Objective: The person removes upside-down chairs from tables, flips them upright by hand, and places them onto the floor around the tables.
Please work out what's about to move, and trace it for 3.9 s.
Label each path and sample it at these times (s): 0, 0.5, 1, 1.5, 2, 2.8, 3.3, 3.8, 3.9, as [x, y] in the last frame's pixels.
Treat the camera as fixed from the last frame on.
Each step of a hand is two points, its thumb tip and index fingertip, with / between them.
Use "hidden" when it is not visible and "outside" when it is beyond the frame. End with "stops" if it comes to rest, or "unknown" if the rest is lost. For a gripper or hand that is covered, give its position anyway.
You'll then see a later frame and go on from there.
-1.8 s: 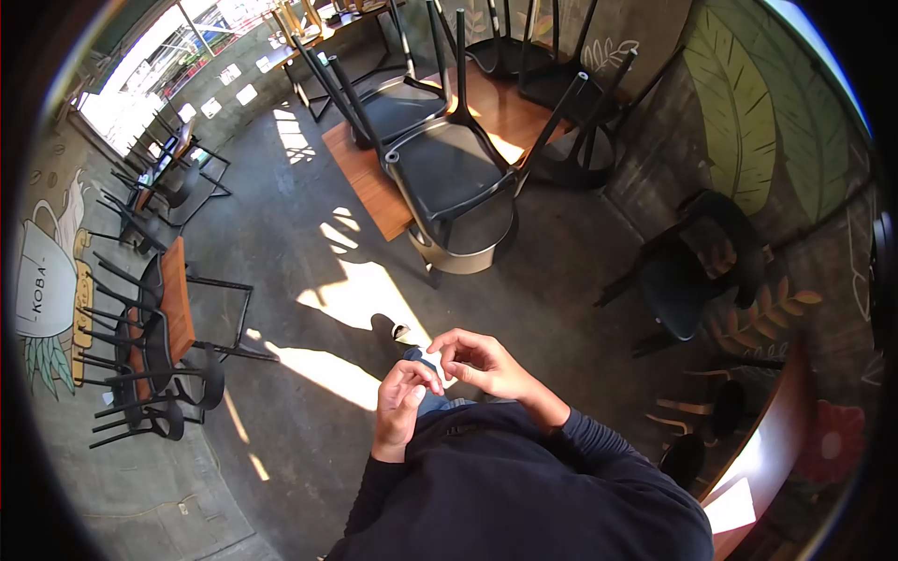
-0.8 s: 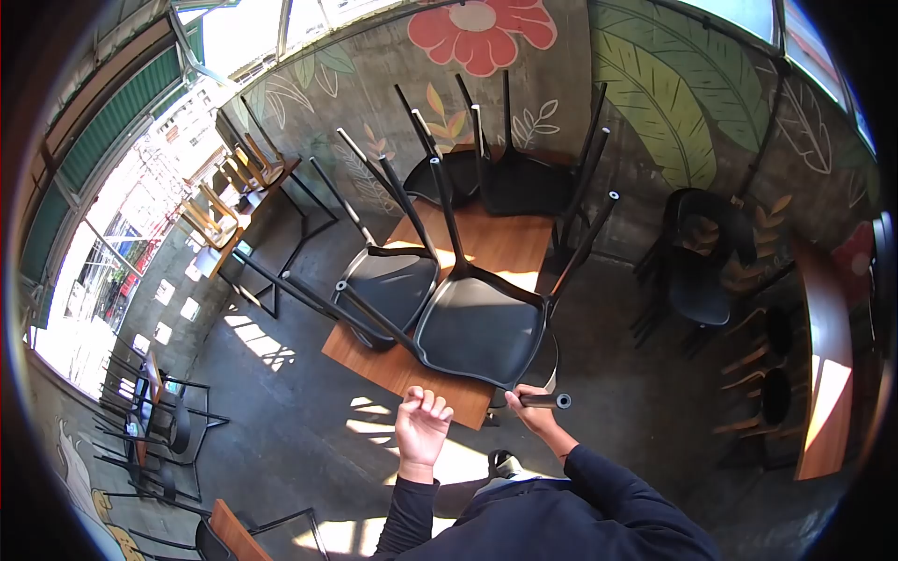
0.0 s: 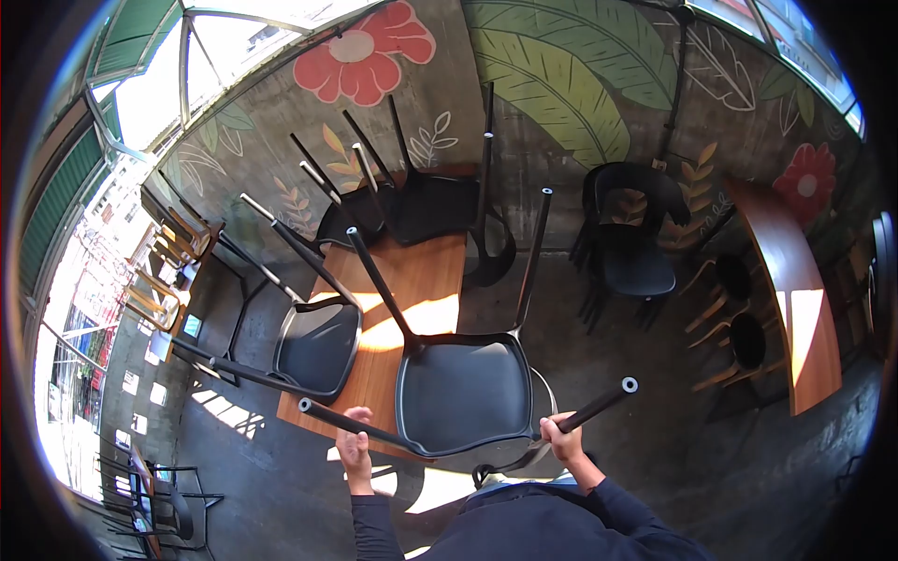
black plastic chair: [464, 394] [527, 412] [595, 416] [619, 416] [608, 385] [555, 368] [560, 377] [558, 396] [559, 404]
left hand: [363, 433]/[357, 408] [470, 436]/[470, 459] [636, 462]/[612, 469] [712, 453]/[685, 455] [731, 527]/[727, 506] unknown
right hand: [543, 420]/[548, 440] [641, 428]/[642, 451] [724, 420]/[721, 435] [744, 429]/[738, 417] [692, 454]/[677, 443] [644, 407]/[637, 399] [659, 403]/[652, 395] [676, 405]/[669, 398] [679, 412]/[672, 405]

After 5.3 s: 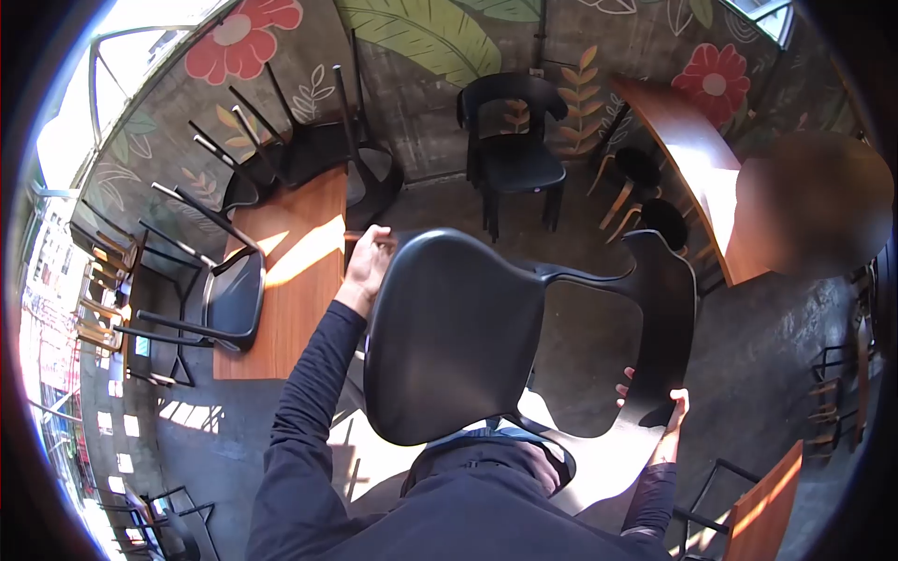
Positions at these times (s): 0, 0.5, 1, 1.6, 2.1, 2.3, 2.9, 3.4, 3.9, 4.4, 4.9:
black plastic chair: [456, 337] [468, 306] [550, 257] [599, 321] [551, 290] [519, 275] [420, 268] [387, 266] [400, 264] [385, 264] [377, 264]
left hand: [386, 229]/[392, 233] [416, 196]/[433, 216] [461, 218]/[480, 238] [246, 63]/outside [162, 177]/[219, 89] [158, 192]/[199, 115] [334, 295]/[327, 282] stops
right hand: [676, 386]/[644, 365] [709, 385]/[683, 357] [757, 304]/[721, 255] [661, 257]/[665, 249] [629, 250]/[637, 239] [598, 256]/[608, 241] [476, 259]/[487, 241] [444, 247]/[444, 237] [480, 246]/[470, 244] [460, 245]/[453, 242] [445, 244]/[443, 239]

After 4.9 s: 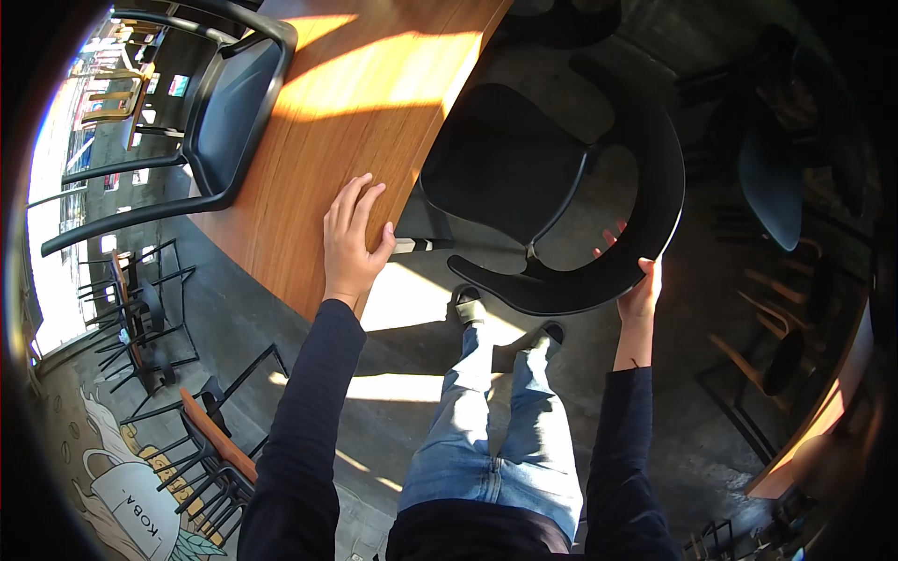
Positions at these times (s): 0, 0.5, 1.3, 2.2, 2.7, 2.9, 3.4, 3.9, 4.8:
black plastic chair: [502, 161] [506, 167] [519, 189] [474, 194] [457, 205] [450, 216] [464, 233] stops
left hand: [385, 225]/[380, 188] [387, 225]/[382, 187] [466, 282]/[459, 254] [419, 234]/[427, 231] [420, 357]/[424, 354] [419, 363]/[422, 357] [355, 491]/[362, 475] [284, 521]/[285, 510] [201, 454]/[199, 443]
right hand: [645, 257]/[642, 224] [647, 276]/[643, 244] [661, 336]/[657, 321] [601, 294]/[612, 279] [574, 286]/[587, 265] [570, 291]/[580, 270] [492, 483]/[483, 459] [268, 519]/[264, 507] [115, 351]/[112, 335]

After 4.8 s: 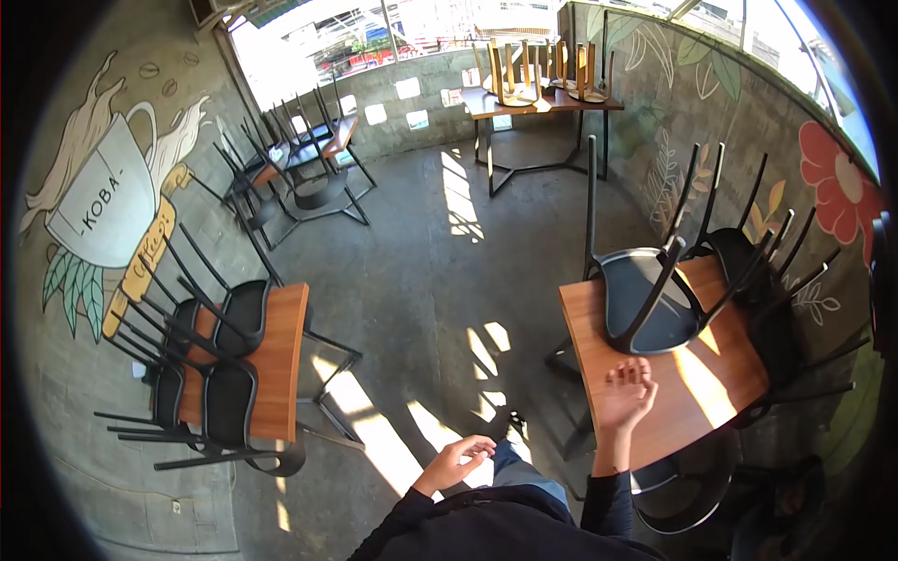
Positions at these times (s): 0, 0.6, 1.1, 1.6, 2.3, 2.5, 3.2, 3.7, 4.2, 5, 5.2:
black plastic chair: [650, 299] [647, 300] [645, 304] [644, 302] [640, 324] [636, 321] [588, 241] [582, 192] [539, 176] [513, 183] [510, 189]
left hand: [486, 454]/[493, 445] [513, 325]/[517, 323] [542, 232]/[549, 228] [602, 192]/[607, 192] [593, 244]/[593, 243] [596, 237]/[593, 238] [567, 142]/[557, 148] [560, 86]/[557, 100] [552, 71]/[547, 84] [543, 87]/[537, 98] [546, 93]/[539, 103]
right hand: [647, 377]/[642, 361] [644, 296]/[642, 295] [644, 292]/[638, 302] [654, 301]/[643, 308] [643, 328]/[636, 325] [635, 320]/[627, 318] [588, 206]/[578, 207] [570, 140]/[561, 143] [554, 108]/[545, 114] [562, 128]/[556, 132] [568, 130]/[563, 133]

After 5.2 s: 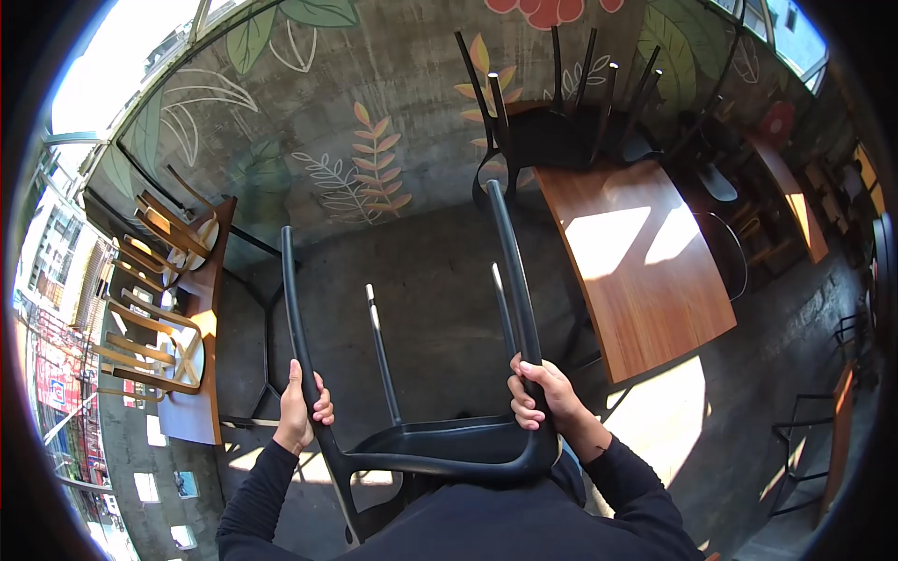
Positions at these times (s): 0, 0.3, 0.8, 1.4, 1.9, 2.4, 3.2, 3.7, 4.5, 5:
black plastic chair: [446, 449] [471, 443] [481, 427] [487, 413] [497, 395] [493, 389] [450, 380] [462, 345] [475, 323] [483, 316]
left hand: [289, 360]/[317, 387] [320, 358]/[348, 384] [356, 482]/[366, 470] [359, 497]/[362, 486] [357, 478]/[355, 476] [362, 476]/[360, 477] [317, 435]/[310, 443] [350, 354]/[343, 353] [366, 322]/[358, 322] [370, 320]/[368, 327]
right hand: [525, 363]/[521, 375] [540, 351]/[535, 360] [560, 334]/[560, 345] [550, 316]/[546, 329] [543, 305]/[537, 316] [528, 361]/[537, 341] [481, 337]/[485, 336] [497, 306]/[505, 308] [512, 335]/[520, 339] [526, 325]/[525, 333]

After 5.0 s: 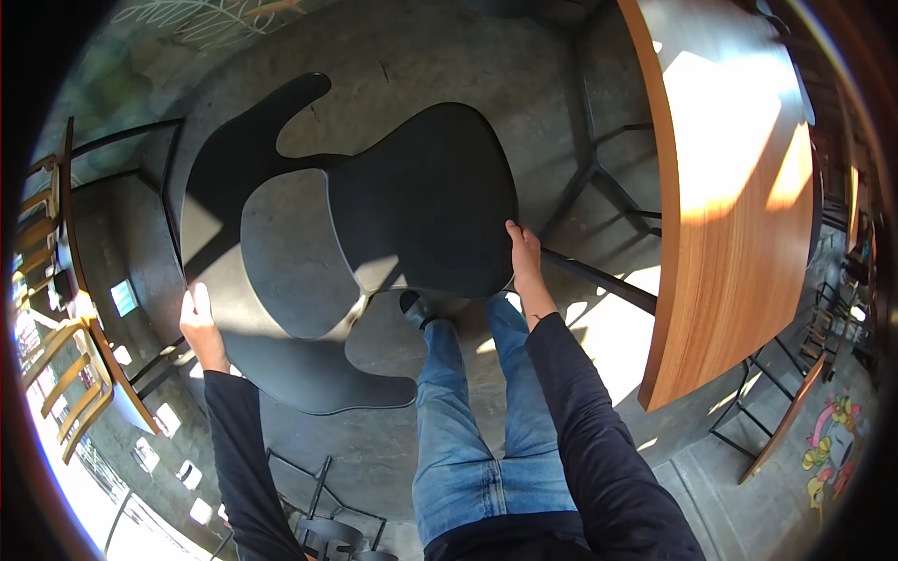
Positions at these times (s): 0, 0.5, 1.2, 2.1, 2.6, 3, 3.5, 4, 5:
black plastic chair: [424, 203] [530, 188] [555, 192] [601, 221] [610, 289] stops
left hand: [199, 287]/[204, 291] [312, 269]/[318, 270] [368, 252]/[370, 248] [427, 250]/[400, 222] outside/[448, 560] outside outside [775, 526]/[772, 524] [850, 404]/[849, 405]
right hand: [510, 220]/[505, 226] [629, 190]/[621, 202] [635, 195]/[639, 211] [510, 240]/[515, 208] outside outside outside [758, 533]/[764, 525] [830, 421]/[832, 417]

